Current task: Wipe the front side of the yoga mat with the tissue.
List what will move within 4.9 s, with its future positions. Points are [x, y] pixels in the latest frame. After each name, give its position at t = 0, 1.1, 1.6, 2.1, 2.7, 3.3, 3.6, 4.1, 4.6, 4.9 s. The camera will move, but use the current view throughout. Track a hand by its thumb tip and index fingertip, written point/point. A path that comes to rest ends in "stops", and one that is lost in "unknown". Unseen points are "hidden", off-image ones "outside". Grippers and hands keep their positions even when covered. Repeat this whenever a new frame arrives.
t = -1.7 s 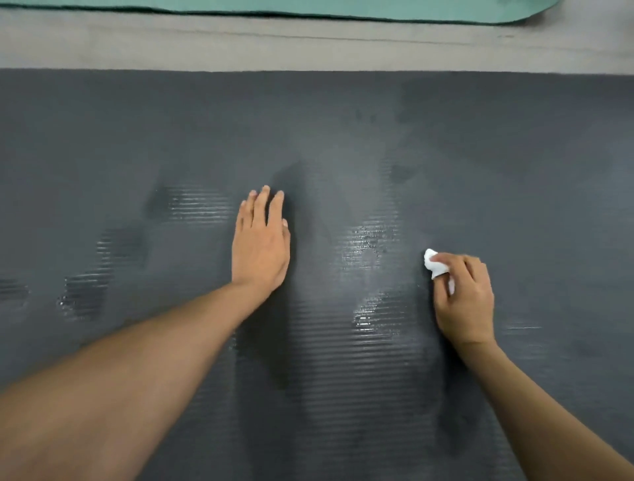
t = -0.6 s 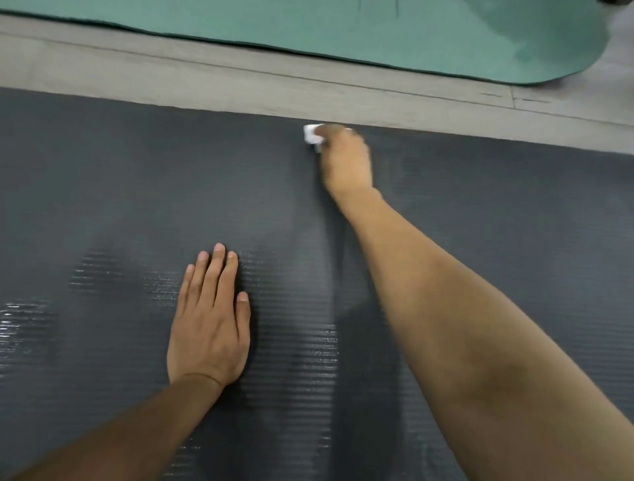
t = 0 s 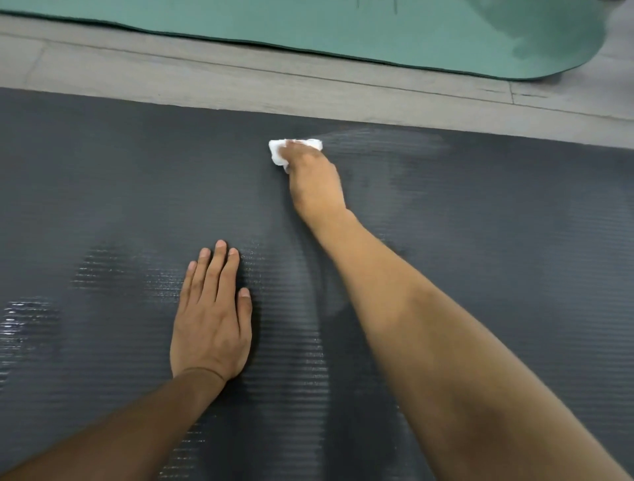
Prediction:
white tissue: [291, 151] [288, 191] [399, 206] [436, 230] [417, 253] [442, 277] [443, 279] [308, 311] [280, 345] [455, 350]
left hand: [240, 288]/[228, 253] [237, 288]/[226, 252] [238, 288]/[226, 252] [238, 286]/[227, 251] [231, 288]/[226, 251] [231, 289]/[227, 253] outside/[298, 466] outside outside outside
right hand: [298, 171]/[285, 173] [298, 213]/[288, 192] [396, 225]/[390, 206] [434, 252]/[428, 229] [411, 279]/[408, 251] [442, 302]/[434, 268] [441, 301]/[436, 268] [321, 343]/[305, 311] [279, 383]/[262, 347] [455, 383]/[442, 347]

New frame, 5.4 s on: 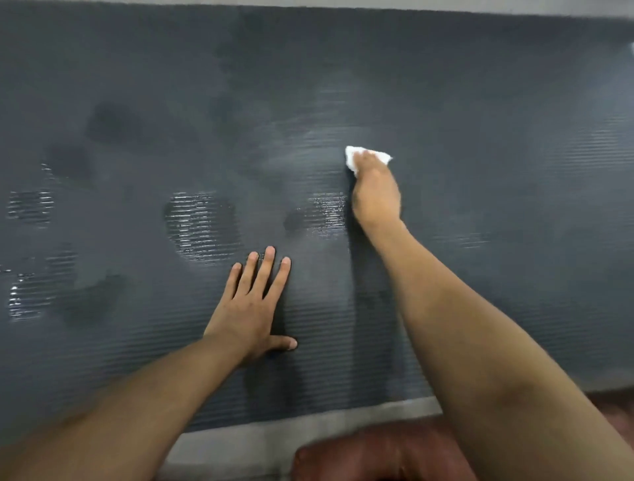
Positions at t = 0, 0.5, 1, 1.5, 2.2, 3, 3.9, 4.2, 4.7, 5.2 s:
white tissue: [365, 157] [320, 172] [288, 201] [304, 211] [290, 237] [436, 256] [291, 319] [419, 310] [395, 331] [317, 374]
left hand: [301, 336]/[283, 255] [299, 336]/[283, 256] [289, 364]/[275, 286] [284, 376]/[274, 288] [283, 376]/[275, 289] [286, 378]/[276, 290] [262, 398]/[249, 325] stops
right hand: [361, 175]/[351, 157] [323, 189]/[311, 173] [293, 226]/[277, 202] [305, 235]/[293, 216] [297, 261]/[280, 234] [432, 280]/[425, 252] [307, 332]/[293, 324] [430, 325]/[419, 316] [412, 344]/[406, 336] [320, 378]/[319, 379]

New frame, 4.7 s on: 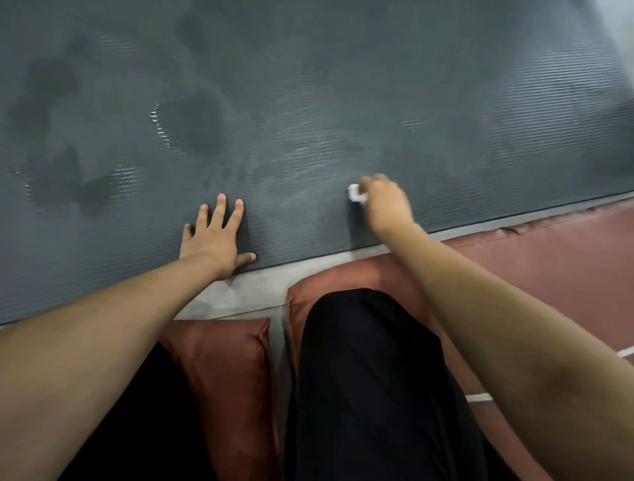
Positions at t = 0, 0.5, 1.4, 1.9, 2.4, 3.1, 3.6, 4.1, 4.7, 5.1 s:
white tissue: [357, 193] [298, 229] [265, 202] [226, 115] [196, 29] outside outside outside outside outside
left hand: [256, 254]/[238, 200] [256, 254]/[238, 199] [245, 230]/[235, 194] [160, 148]/[160, 131] [123, 54]/[118, 37] outside outside outside outside [0, 16]/outside
right hand: [370, 200]/[366, 197] [300, 232]/[299, 233] [277, 199]/[270, 198] [239, 114]/[235, 118] [207, 29]/[207, 35] outside outside outside outside outside

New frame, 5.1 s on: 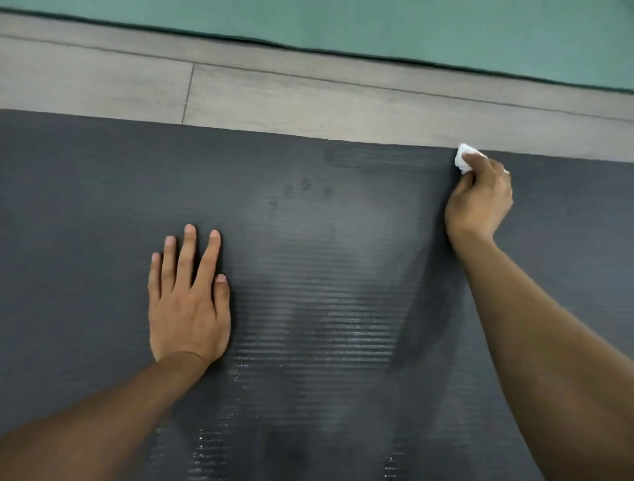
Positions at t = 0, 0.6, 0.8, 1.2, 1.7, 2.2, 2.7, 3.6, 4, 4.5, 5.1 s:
white tissue: [469, 159] [482, 186] [328, 184] [465, 207] [450, 231] [377, 246] [292, 279] [488, 316] [490, 320] [490, 324] [472, 367]
left hand: [216, 275]/[207, 233] [218, 276]/[207, 234] [216, 277]/[205, 235] [216, 276]/[206, 235] [216, 276]/[205, 234] [214, 275]/[205, 235] [212, 275]/[206, 235] [208, 277]/[205, 236] [204, 319]/[200, 297] outside/[183, 449] outside/[183, 451]
right hand: [476, 177]/[465, 154] [497, 211]/[483, 193] [331, 209]/[318, 196] [478, 237]/[467, 218] [457, 249]/[444, 229] [384, 267]/[371, 241] [298, 301]/[283, 274] [489, 341]/[481, 310] [489, 345]/[484, 312] [491, 349]/[481, 319] [467, 389]/[448, 371]

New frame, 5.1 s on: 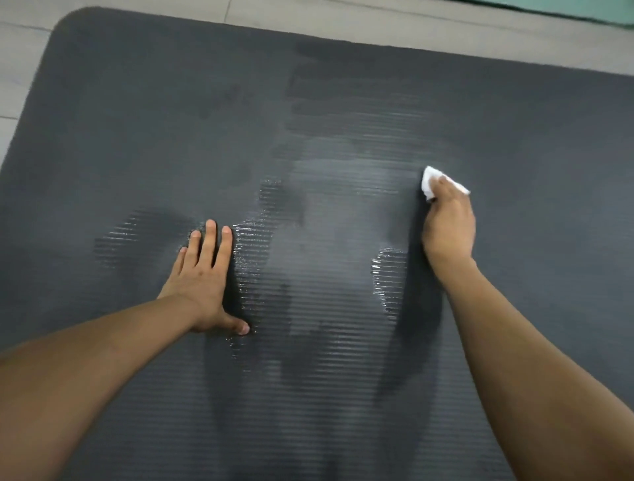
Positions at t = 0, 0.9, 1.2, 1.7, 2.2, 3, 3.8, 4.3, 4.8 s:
white tissue: [440, 182] [319, 213] [398, 229] [336, 247] [319, 269] [462, 321] [391, 344] [474, 376] [487, 436]
left hand: [259, 332]/[223, 222] [258, 339]/[225, 224] [256, 342]/[225, 226] [256, 342]/[224, 228] [250, 399]/[262, 342] [253, 468]/[279, 383] [231, 475]/[245, 387] [240, 466]/[252, 385] [241, 464]/[252, 383]
right hand: [435, 198]/[423, 197] [320, 237]/[314, 220] [393, 246]/[386, 230] [338, 261]/[330, 244] [323, 292]/[316, 267] [457, 332]/[451, 307] [382, 374]/[383, 346] [454, 387]/[456, 369] [469, 440]/[459, 428]

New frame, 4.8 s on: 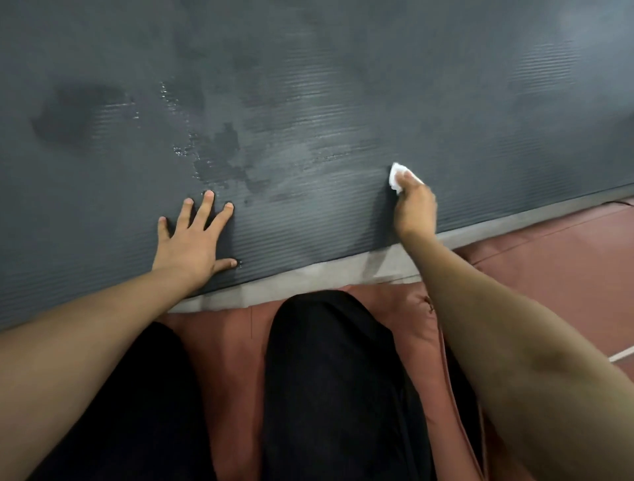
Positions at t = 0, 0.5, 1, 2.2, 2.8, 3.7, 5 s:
white tissue: [401, 178] [345, 202] [305, 231] [428, 213] [273, 225] [222, 36] outside
left hand: [239, 258]/[227, 200] [240, 259]/[228, 201] [239, 261]/[230, 203] [240, 260]/[228, 203] [239, 261]/[227, 202] [130, 86]/[129, 64] [87, 16]/outside
right hand: [390, 184]/[384, 185] [352, 216]/[347, 203] [315, 244]/[308, 235] [438, 219]/[439, 215] [282, 230]/[277, 230] [224, 36]/[223, 39] outside

